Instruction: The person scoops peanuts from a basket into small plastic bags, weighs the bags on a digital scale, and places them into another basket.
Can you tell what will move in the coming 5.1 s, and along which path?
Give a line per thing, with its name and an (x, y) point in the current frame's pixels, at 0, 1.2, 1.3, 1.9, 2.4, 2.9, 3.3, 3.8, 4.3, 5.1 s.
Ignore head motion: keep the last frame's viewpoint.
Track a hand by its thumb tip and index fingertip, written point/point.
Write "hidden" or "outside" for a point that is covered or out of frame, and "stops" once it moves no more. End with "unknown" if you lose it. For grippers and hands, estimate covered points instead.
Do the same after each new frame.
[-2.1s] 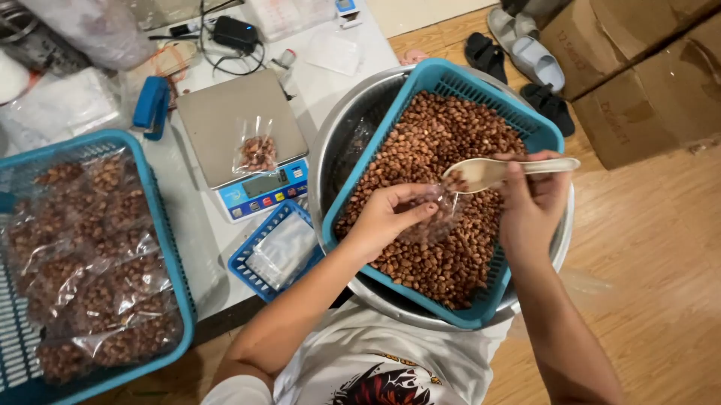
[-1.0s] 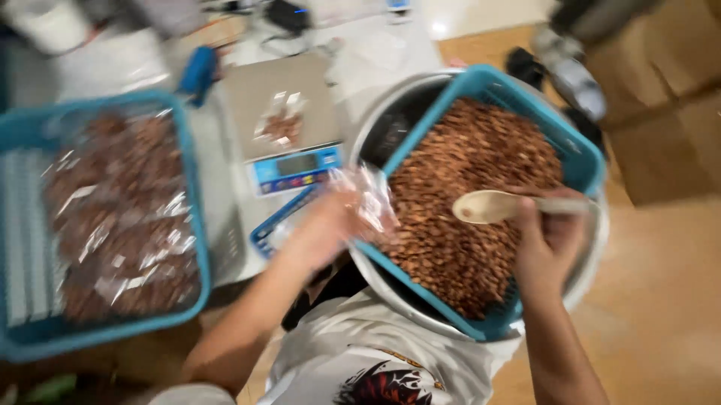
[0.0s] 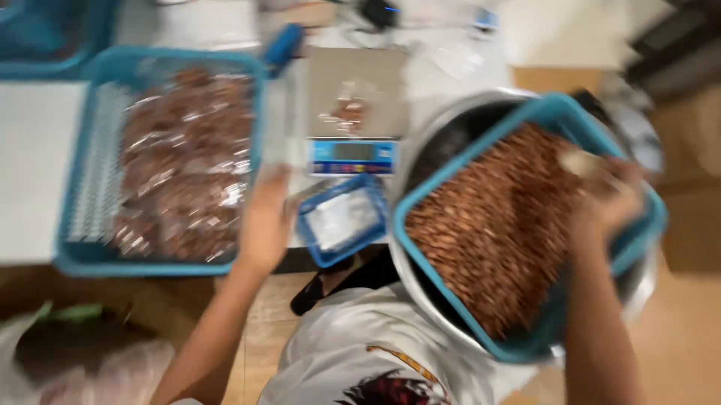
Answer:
cream plastic spoon: (591, 169) (584, 227) (587, 224) (551, 231) (533, 237) (497, 261) (555, 268) (576, 284) (549, 239) (585, 244)
small clear bag of peanuts: (349, 110) (349, 110) (349, 110) (349, 110) (363, 96) (417, 287) (145, 207) hidden hidden hidden
small clear bag of peanuts: hidden (520, 249) (520, 249) (352, 110) (346, 117) stops
small clear bag of peanuts: hidden hidden hidden hidden hidden hidden hidden (355, 219) (356, 209) (510, 242)
left hand: (295, 199)/(288, 168) (528, 240)/(533, 221) (526, 236)/(530, 221) (342, 101)/(348, 100) (325, 85)/(333, 88) (427, 265)/(442, 250) (160, 187)/(164, 171) (358, 229)/(355, 224) (352, 194)/(352, 191) (518, 251)/(527, 230)
right hand: (629, 163)/(620, 168) (596, 221)/(615, 228) (607, 218)/(629, 221) (566, 228)/(582, 229) (546, 231)/(559, 230) (511, 263)/(506, 275) (561, 236)/(560, 244) (586, 278)/(597, 279) (541, 238)/(549, 231) (584, 242)/(591, 240)

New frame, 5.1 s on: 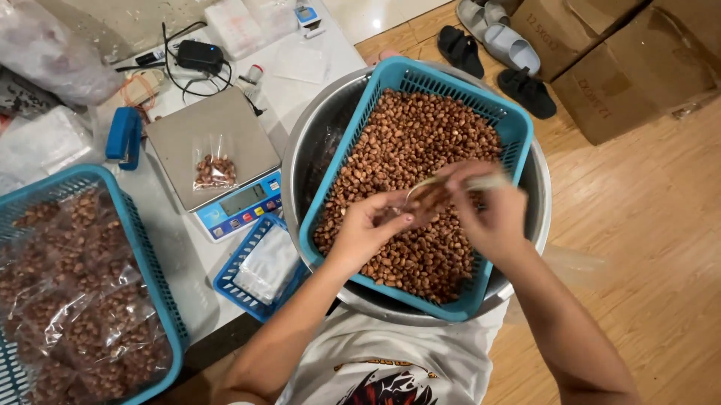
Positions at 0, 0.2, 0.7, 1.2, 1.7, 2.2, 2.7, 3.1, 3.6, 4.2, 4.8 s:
cream plastic spoon: (451, 187) (457, 181) (438, 200) (449, 207) (449, 223) (468, 215) (462, 225) (464, 235) (488, 247) stops
small clear bag of peanuts: (214, 168) (214, 168) (214, 168) (172, 139) (373, 280) (303, 221) (211, 166) (211, 166) (211, 166) (211, 166) (101, 183)
small clear bag of peanuts: (403, 211) (413, 223) (250, 186) (217, 167) (217, 167) (217, 167) (168, 136) (331, 250) (390, 291) (293, 209) (214, 174)
left hand: (411, 217)/(411, 194) (419, 213)/(417, 189) (232, 154)/(237, 167) (154, 136)/(117, 120) (364, 257)/(385, 244) (300, 199)/(321, 211) (165, 131)/(139, 117) (309, 226)/(322, 229) (390, 270)/(402, 256) (279, 182)/(297, 196) (88, 183)/(43, 176)
right hand: (450, 184)/(452, 181) (456, 172)/(463, 171) (440, 192)/(448, 183) (455, 197)/(463, 193) (456, 215)/(469, 220) (477, 205)/(489, 202) (470, 221)/(479, 222) (479, 228)/(490, 228) (502, 240)/(515, 244) (505, 245)/(512, 246) unknown

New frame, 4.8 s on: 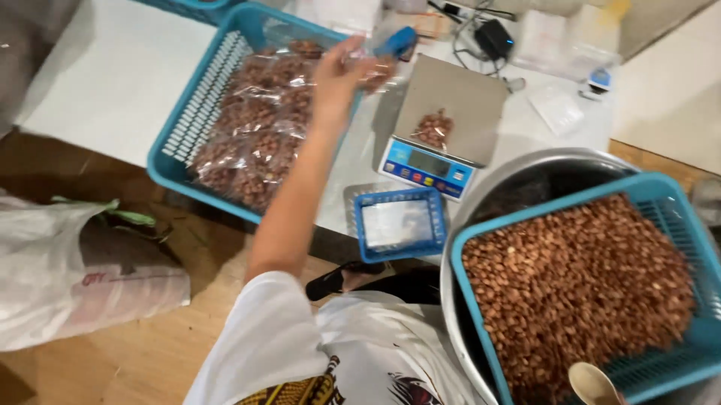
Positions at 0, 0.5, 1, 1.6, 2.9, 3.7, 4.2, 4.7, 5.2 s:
cream plastic spoon: (601, 404) (606, 404) (584, 332) (677, 359) (618, 404) outside outside (611, 404) (582, 361)
small clear bag of peanuts: (374, 72) (277, 110) hidden hidden hidden hidden hidden hidden hidden
small clear bag of peanuts: (434, 127) (434, 127) (434, 127) (434, 127) (471, 226) (491, 337) (495, 338) (482, 261) (443, 111)
small clear bag of peanuts: hidden hidden (407, 223) (557, 310) (451, 135) stops
left hand: (372, 65)/(356, 37) (292, 137)/(276, 110) (407, 246)/(409, 248) (551, 311)/(561, 292) (476, 198)/(483, 203) (516, 330)/(536, 327) (514, 332)/(540, 329) (510, 241)/(514, 260) (442, 92)/(442, 76)

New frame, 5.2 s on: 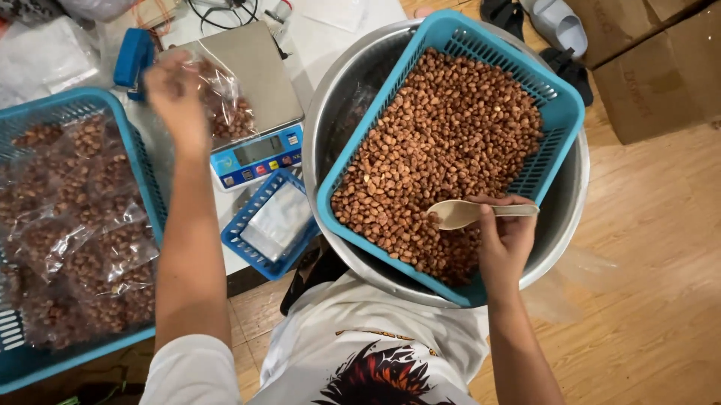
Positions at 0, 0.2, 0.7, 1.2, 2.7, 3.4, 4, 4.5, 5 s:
cream plastic spoon: (475, 213) (485, 215) (438, 246) (474, 231) (507, 170) (427, 247) (515, 229) (509, 203) (458, 178)
small clear bag of peanuts: (216, 88) (235, 120) (235, 120) (235, 120) (235, 120) (235, 120) (67, 244) hidden hidden
small clear bag of peanuts: (234, 119) (180, 61) (390, 289) (107, 269) hidden hidden hidden hidden hidden
small clear bag of peanuts: hidden hidden hidden hidden (430, 192) (231, 108) (238, 116) stops
left hand: (198, 70)/(181, 56) (161, 65)/(126, 44) (377, 265)/(395, 249) (135, 286)/(136, 267) (437, 197)/(436, 168) (217, 94)/(227, 96) (81, 230)/(90, 233) (304, 237)/(300, 217) (296, 196)/(297, 187)
right hand: (488, 206)/(501, 205) (500, 210)/(514, 209) (454, 241)/(453, 248) (490, 222)/(505, 216) (509, 162)/(530, 160) (436, 240)/(448, 236) (524, 213)/(522, 218) (510, 199)/(524, 194) (453, 177)/(467, 168)

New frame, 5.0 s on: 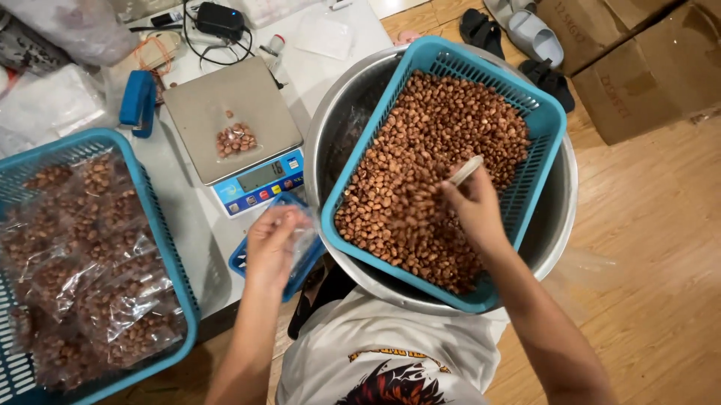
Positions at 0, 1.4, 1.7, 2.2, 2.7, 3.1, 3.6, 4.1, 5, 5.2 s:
cream plastic spoon: (448, 186) (465, 203) (472, 206) (509, 197) (462, 207) (476, 218) (493, 226) (509, 246) (450, 145) (459, 173)
small clear bag of peanuts: (235, 137) (235, 137) (201, 110) (407, 257) (295, 171) (207, 131) (232, 156) stops
small clear bag of peanuts: (295, 223) (238, 135) (233, 145) (233, 145) (233, 145) (233, 145) (112, 253) hidden hidden hidden
left hand: (295, 214)/(295, 206) (222, 124)/(219, 119) (188, 105)/(153, 87) (404, 238)/(420, 224) (296, 158)/(302, 166) (192, 114)/(180, 109) (116, 250)/(115, 240) (238, 102)/(244, 97) (297, 253)/(302, 231) (286, 236)/(295, 235)
right hand: (444, 185)/(456, 176) (474, 192)/(484, 189) (482, 196)/(493, 192) (512, 196)/(529, 203) (471, 197)/(487, 194) (484, 207)/(496, 201) (505, 212)/(518, 216) (523, 239)/(539, 236) (450, 150)/(453, 149) (458, 171)/(464, 177)

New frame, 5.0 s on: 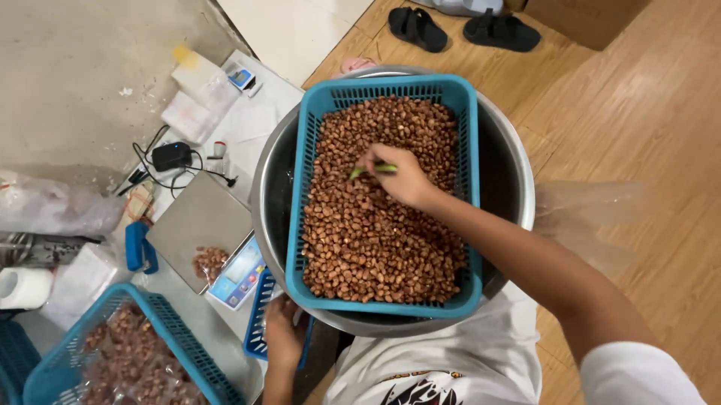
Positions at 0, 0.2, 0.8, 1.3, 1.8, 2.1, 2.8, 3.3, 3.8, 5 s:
cream plastic spoon: (372, 170) (388, 192) (373, 199) (389, 181) (417, 199) (429, 190) (358, 150) (404, 203) (370, 199) (424, 184)
small clear bag of peanuts: (210, 263) (210, 263) (210, 263) (210, 263) (210, 263) (116, 278) hidden hidden hidden hidden
small clear bag of peanuts: hidden (292, 320) (345, 248) (361, 260) (207, 248) (204, 251) (204, 251) (204, 251) (204, 251) (93, 298)
small clear bag of peanuts: hidden hidden hidden hidden hidden hidden (291, 300) (275, 295) (366, 227) (197, 261)
left hand: (305, 316)/(301, 294) (287, 306)/(295, 302) (351, 256)/(337, 232) (341, 252)/(338, 234) (186, 251)/(188, 243) (118, 267)/(103, 268) (272, 313)/(273, 301) (257, 290)/(256, 289) (368, 238)/(360, 209) (76, 297)/(70, 296)
right hand: (376, 173)/(373, 173) (388, 190)/(392, 195) (371, 190)/(382, 179) (393, 168)/(401, 159) (420, 183)/(433, 172) (432, 175)/(442, 167) (371, 143)/(366, 141) (401, 201)/(410, 189) (371, 191)/(375, 185) (422, 173)/(430, 163)

